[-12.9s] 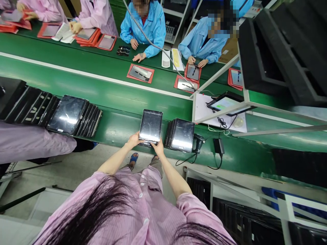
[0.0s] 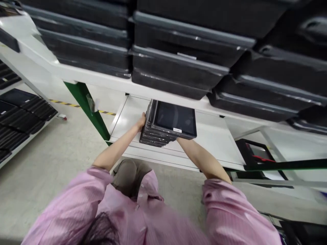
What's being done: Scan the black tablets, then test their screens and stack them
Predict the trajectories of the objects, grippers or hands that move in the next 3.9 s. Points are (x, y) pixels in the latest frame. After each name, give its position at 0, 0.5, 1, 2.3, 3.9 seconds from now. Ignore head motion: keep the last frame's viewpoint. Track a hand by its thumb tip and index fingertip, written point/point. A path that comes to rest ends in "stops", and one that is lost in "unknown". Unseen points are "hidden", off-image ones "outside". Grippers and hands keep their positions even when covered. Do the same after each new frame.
tall stack of black tablets: hidden (169, 119) (167, 118) (178, 116) (155, 93)

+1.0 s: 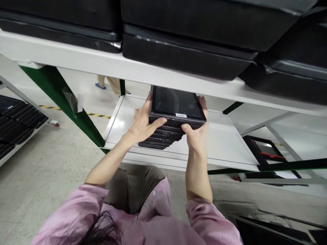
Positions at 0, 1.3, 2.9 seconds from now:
tall stack of black tablets: (171, 116) (180, 115) (153, 90)
left hand: (165, 119)/(157, 92) (79, 147)/(77, 143) (110, 142)/(108, 146)
right hand: (181, 123)/(200, 95) (158, 150)/(165, 152) (140, 127)/(145, 119)

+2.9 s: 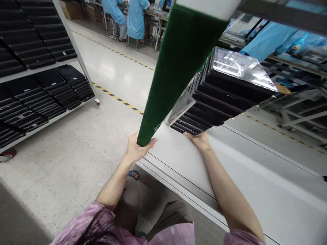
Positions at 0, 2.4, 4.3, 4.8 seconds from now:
tall stack of black tablets: (222, 92) (207, 98) hidden hidden
right hand: (183, 132)/(190, 124) (216, 97)/(213, 102) unknown

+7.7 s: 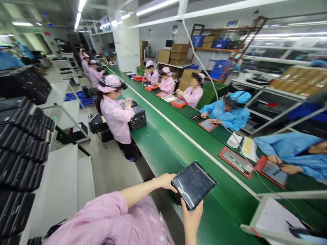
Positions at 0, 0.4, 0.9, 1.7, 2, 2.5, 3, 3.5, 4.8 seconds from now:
stack of black tablets with white labels: (193, 185) (194, 187) (194, 185) (193, 183) (193, 182) (196, 181) (197, 181) (197, 181) (199, 179)
left hand: (178, 195)/(179, 178) (177, 194)/(176, 184) unknown

